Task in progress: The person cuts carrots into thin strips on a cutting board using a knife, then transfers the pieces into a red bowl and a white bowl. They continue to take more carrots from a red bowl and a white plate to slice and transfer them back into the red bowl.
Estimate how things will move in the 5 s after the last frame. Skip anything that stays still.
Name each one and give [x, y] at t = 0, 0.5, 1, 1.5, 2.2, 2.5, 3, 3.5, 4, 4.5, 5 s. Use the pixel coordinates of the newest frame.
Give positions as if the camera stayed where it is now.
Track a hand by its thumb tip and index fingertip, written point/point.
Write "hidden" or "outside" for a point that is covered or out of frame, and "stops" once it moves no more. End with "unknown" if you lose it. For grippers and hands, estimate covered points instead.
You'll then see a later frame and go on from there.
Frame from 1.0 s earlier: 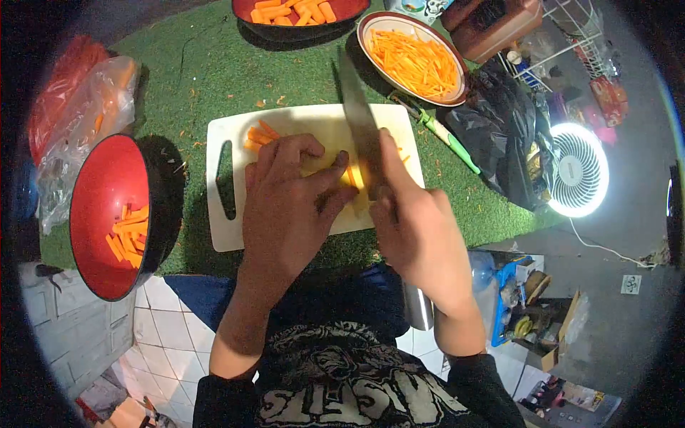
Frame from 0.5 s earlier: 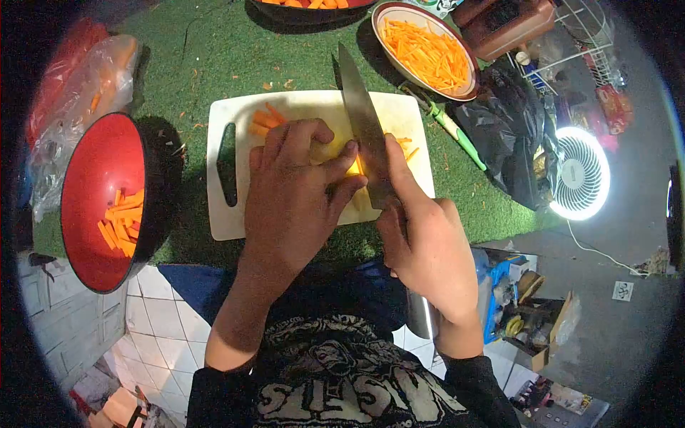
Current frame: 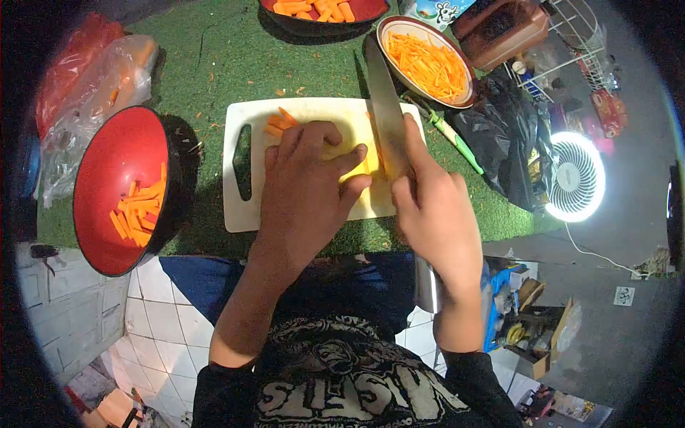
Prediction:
large steel chef's knife: [393, 139] [380, 161] [373, 157] [412, 152] [397, 172] [401, 168] [396, 171] [425, 164] [423, 190] [429, 188] [427, 185]
carrot slice cut into thin strips: [371, 160] [365, 163] [363, 165] [388, 157] [409, 159] [397, 153] stops
small stack of carrot slices: [280, 122] [280, 122] [280, 122] [280, 122] [280, 122] [280, 122] [280, 122] [280, 122] [293, 131] [297, 130] [299, 126]
left hand: [358, 184]/[356, 153] [362, 185]/[354, 155] [357, 183]/[356, 152] [365, 178]/[364, 152] [384, 175]/[402, 146] [374, 174]/[396, 145] [373, 172]/[404, 146] [284, 128]/[307, 90] [283, 124]/[302, 109] [295, 135]/[306, 123] [295, 133]/[304, 123]
right hand: [402, 178]/[405, 121] [394, 211]/[400, 143] [381, 219]/[389, 148] [423, 193]/[428, 129] [396, 232]/[393, 187] [400, 230]/[397, 184] [390, 222]/[382, 180] [428, 225]/[434, 169] [437, 239]/[437, 183] [440, 232]/[440, 182] [435, 232]/[437, 180]

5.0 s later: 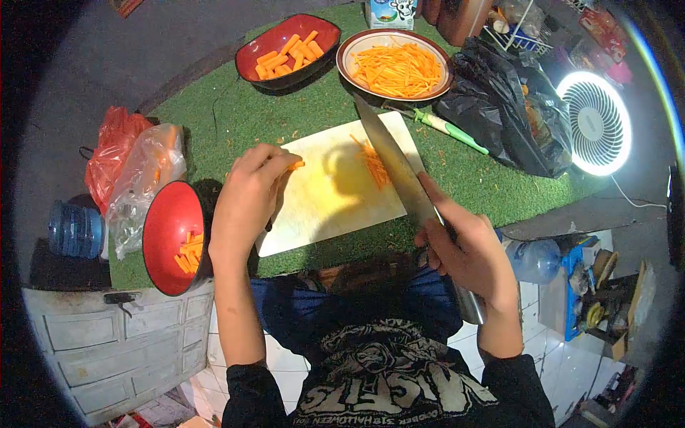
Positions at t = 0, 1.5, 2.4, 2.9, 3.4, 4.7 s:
large steel chef's knife: [408, 184] [353, 175] [346, 167] [342, 160] [335, 155] [339, 161]
left hand: [287, 173]/[293, 163] [336, 191]/[331, 177] [336, 190]/[330, 175] [336, 191]/[329, 174] stops
right hand: [429, 227]/[416, 176] [382, 226]/[362, 154] [371, 223]/[354, 155] [355, 204]/[355, 142] [354, 200]/[340, 135] [359, 204]/[341, 142]

